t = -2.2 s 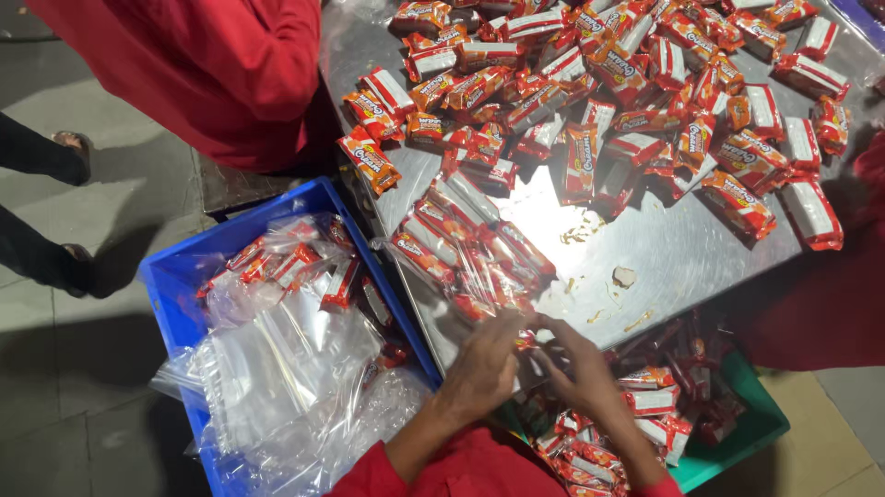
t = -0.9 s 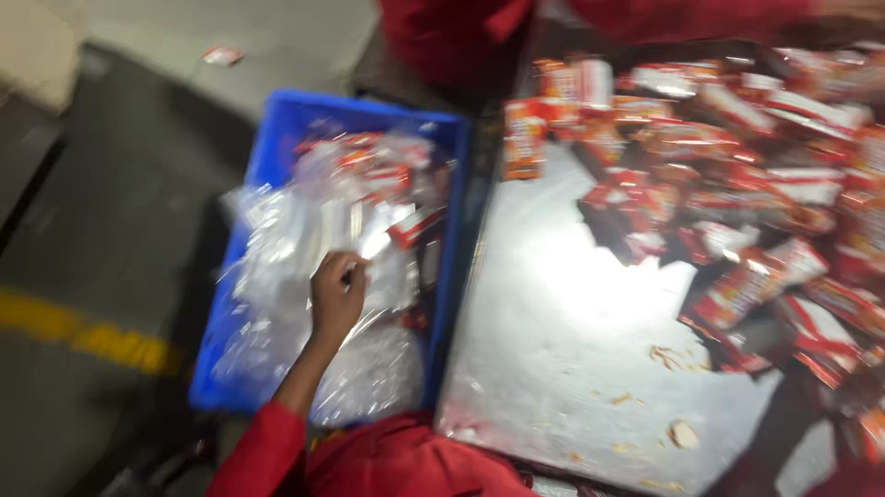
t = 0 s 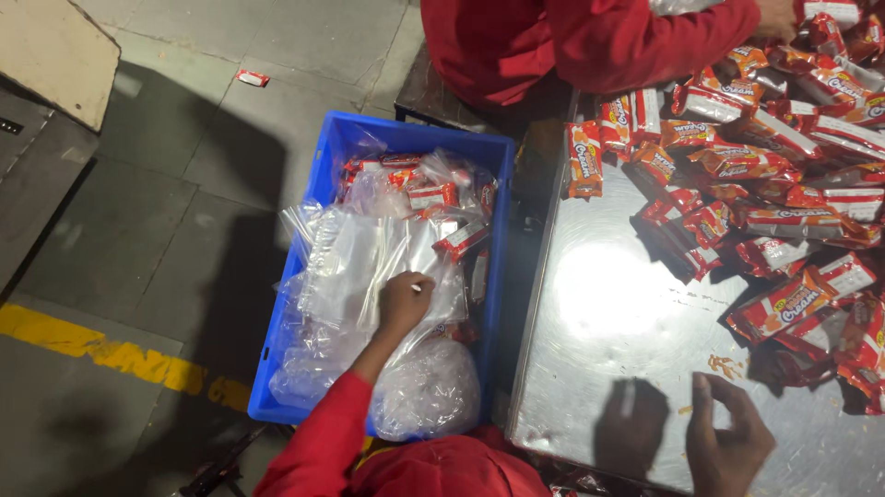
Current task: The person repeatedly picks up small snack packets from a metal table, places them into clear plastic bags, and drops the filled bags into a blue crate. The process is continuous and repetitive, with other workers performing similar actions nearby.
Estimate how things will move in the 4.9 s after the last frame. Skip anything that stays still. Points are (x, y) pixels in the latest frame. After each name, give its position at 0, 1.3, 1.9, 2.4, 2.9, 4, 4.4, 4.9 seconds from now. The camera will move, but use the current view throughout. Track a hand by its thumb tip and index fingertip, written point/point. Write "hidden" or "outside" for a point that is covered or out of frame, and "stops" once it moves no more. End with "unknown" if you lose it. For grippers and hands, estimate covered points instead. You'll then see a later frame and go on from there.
clear plastic bag: (373, 269) (229, 257) (512, 282) (627, 310) (606, 301) (622, 299) (593, 345) (652, 359)
bunch of red-orange snack packets: hidden hidden hidden outside outside outside (705, 385) (702, 364)
left hand: (432, 282)/(433, 285) (287, 293)/(290, 288) (557, 318)/(533, 318) (604, 297)/(606, 279) (657, 331)/(650, 326) (676, 340)/(668, 335) (637, 352)/(636, 351) (695, 434)/(719, 428)
right hand: (696, 377)/(701, 375) (397, 315)/(397, 307) (596, 328)/(581, 326) (605, 373)/(623, 349) (850, 454)/outside outside (672, 422)/(743, 403) (666, 398)/(692, 364)

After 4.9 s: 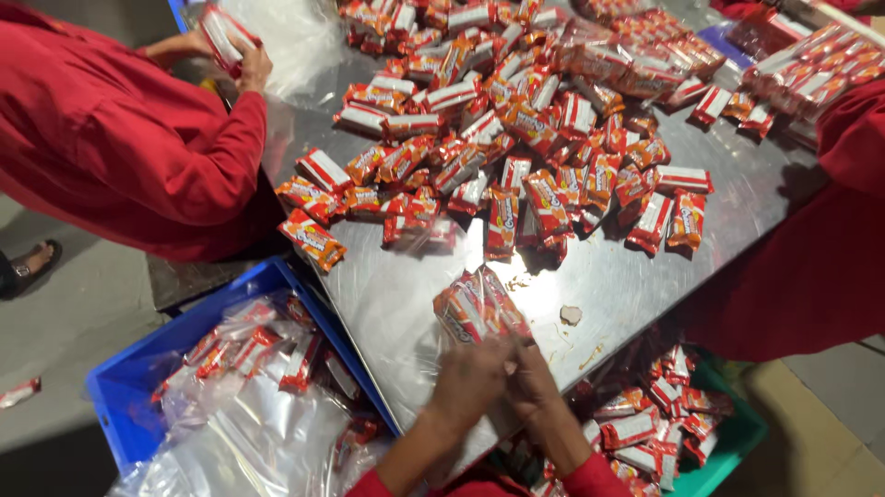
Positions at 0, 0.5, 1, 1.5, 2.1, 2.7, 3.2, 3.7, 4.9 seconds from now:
clear plastic bag: (445, 338) (405, 349) (418, 321) (416, 329) (401, 333) (405, 353) (436, 308) (423, 319) (441, 311)
bunch of red-orange snack packets: (478, 309) (414, 322) (399, 291) (420, 299) (402, 302) (404, 335) (433, 274) (418, 286) (453, 269)
bunch of red-orange snack packets: hidden hidden hidden (550, 206) (515, 217) (689, 254) (643, 358) (454, 359) (407, 305)
left hand: (508, 363)/(518, 343) (386, 369)/(386, 351) (418, 348)/(413, 339) (413, 377)/(411, 348) (402, 351)/(393, 340) (399, 340)/(394, 329) (440, 344)/(434, 325) (426, 350)/(422, 330) (456, 338)/(459, 338)
right hand: (482, 351)/(486, 308) (420, 341)/(437, 305) (414, 314)/(438, 271) (529, 229)/(543, 198) (523, 245)/(534, 209) (679, 261)/(703, 246) (674, 367)/(626, 340) (463, 346)/(447, 332) (547, 202)/(562, 175)

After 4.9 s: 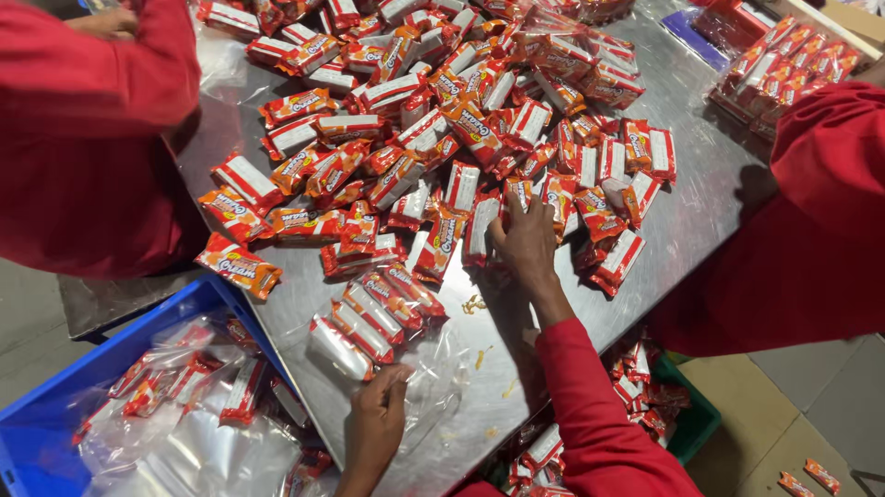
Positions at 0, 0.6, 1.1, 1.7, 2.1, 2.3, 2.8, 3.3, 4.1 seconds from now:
clear plastic bag: (387, 345) (379, 346) (387, 349) (369, 355) (368, 342) (386, 345) (379, 332) (376, 338) (367, 338)
bunch of red-orange snack packets: (397, 301) (389, 298) (396, 301) (379, 305) (375, 283) (384, 301) (366, 288) (360, 294) (353, 294)
bunch of red-orange snack packets: (350, 341) (344, 340) (351, 340) (335, 347) (330, 322) (344, 345) (343, 343) (335, 348) (325, 344)
bunch of red-orange snack packets: (519, 200) (501, 212) (569, 185) (483, 336) (441, 375) (445, 335) (432, 327) (425, 339) (418, 341)
bunch of red-orange snack packets: (437, 243) (437, 243) (437, 243) (437, 243) (437, 243) (437, 243) (437, 243) (439, 258) (485, 241)
left hand: (404, 375)/(408, 371) (401, 373)/(405, 371) (408, 369)/(412, 367) (424, 391)/(438, 369) (419, 340)/(427, 325) (464, 385)/(472, 365) (454, 386)/(458, 351) (432, 393)/(413, 336) (418, 395)/(401, 351)
right hand: (497, 218)/(511, 189) (484, 252)/(509, 203) (543, 202)/(568, 176) (484, 362)/(505, 322) (461, 425)/(447, 369) (454, 368)/(455, 342) (442, 344)/(450, 311) (440, 282)/(476, 238) (471, 277)/(497, 233)

